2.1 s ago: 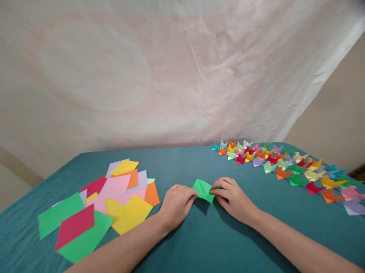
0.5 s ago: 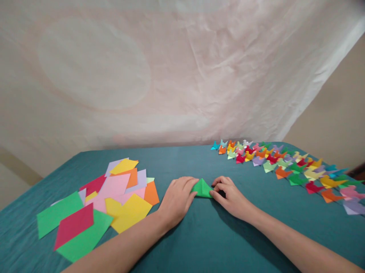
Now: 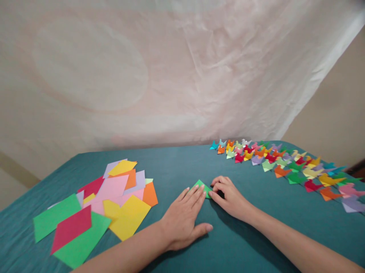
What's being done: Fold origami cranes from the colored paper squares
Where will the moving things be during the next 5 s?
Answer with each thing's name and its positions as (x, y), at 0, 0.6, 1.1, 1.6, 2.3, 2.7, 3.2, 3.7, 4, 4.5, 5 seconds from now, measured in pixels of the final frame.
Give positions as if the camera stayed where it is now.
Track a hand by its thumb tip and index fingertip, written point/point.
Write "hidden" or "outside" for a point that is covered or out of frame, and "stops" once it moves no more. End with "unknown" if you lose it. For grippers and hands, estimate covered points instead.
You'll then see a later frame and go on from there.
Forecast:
right hand: (212, 193)/(215, 197) (213, 193)/(216, 198) (214, 195)/(216, 198) (211, 201)/(202, 191) (211, 196)/(207, 194) (209, 197)/(203, 191) (208, 195)/(202, 192) (209, 187)/(204, 182) (209, 188)/(204, 184) stops

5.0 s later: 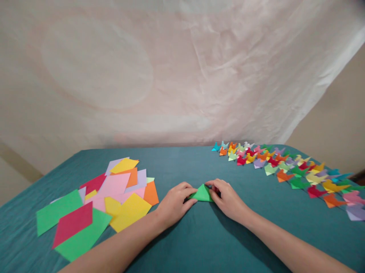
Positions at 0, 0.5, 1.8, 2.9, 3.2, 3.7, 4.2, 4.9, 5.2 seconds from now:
left hand: (196, 200)/(201, 195) (196, 201)/(201, 199) (205, 217)/(211, 202) (205, 216)/(211, 203) (207, 217)/(210, 204) (207, 220)/(212, 204) (206, 217)/(207, 203) (190, 210)/(189, 206) (198, 205)/(192, 201)
right hand: (212, 190)/(205, 187) (213, 191)/(206, 189) (218, 194)/(211, 192) (222, 212)/(209, 202) (229, 209)/(218, 204) (233, 206)/(218, 205) (225, 210)/(212, 205) (228, 206)/(219, 208) (233, 204)/(221, 206)

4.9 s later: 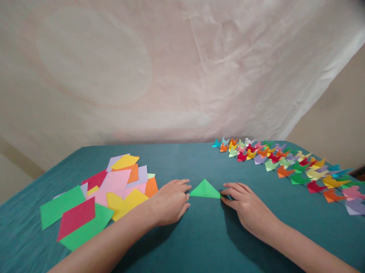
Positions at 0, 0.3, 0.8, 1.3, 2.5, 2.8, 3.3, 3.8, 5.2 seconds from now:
left hand: (190, 205)/(190, 201) (198, 200)/(192, 196) (199, 200)/(202, 185) (197, 195)/(200, 199) (197, 199)/(203, 200) (198, 200)/(203, 202) (197, 193)/(195, 197) (197, 192)/(200, 183) (213, 223)/(212, 195)
right hand: (228, 201)/(219, 203) (233, 199)/(221, 201) (218, 198)/(212, 185) (221, 203)/(212, 195) (218, 203)/(208, 191) (220, 200)/(209, 193) (217, 196)/(216, 203) (213, 189)/(216, 195) (212, 187)/(209, 186)

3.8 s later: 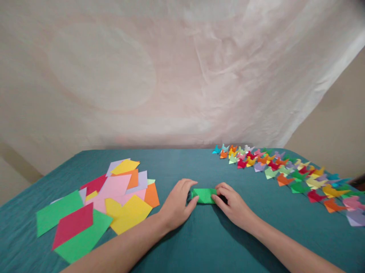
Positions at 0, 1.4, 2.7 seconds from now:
left hand: (198, 199)/(201, 190) (215, 232)/(213, 202) (214, 232)/(214, 204)
right hand: (214, 196)/(217, 202) (213, 194)/(210, 194) (214, 194)/(213, 194)

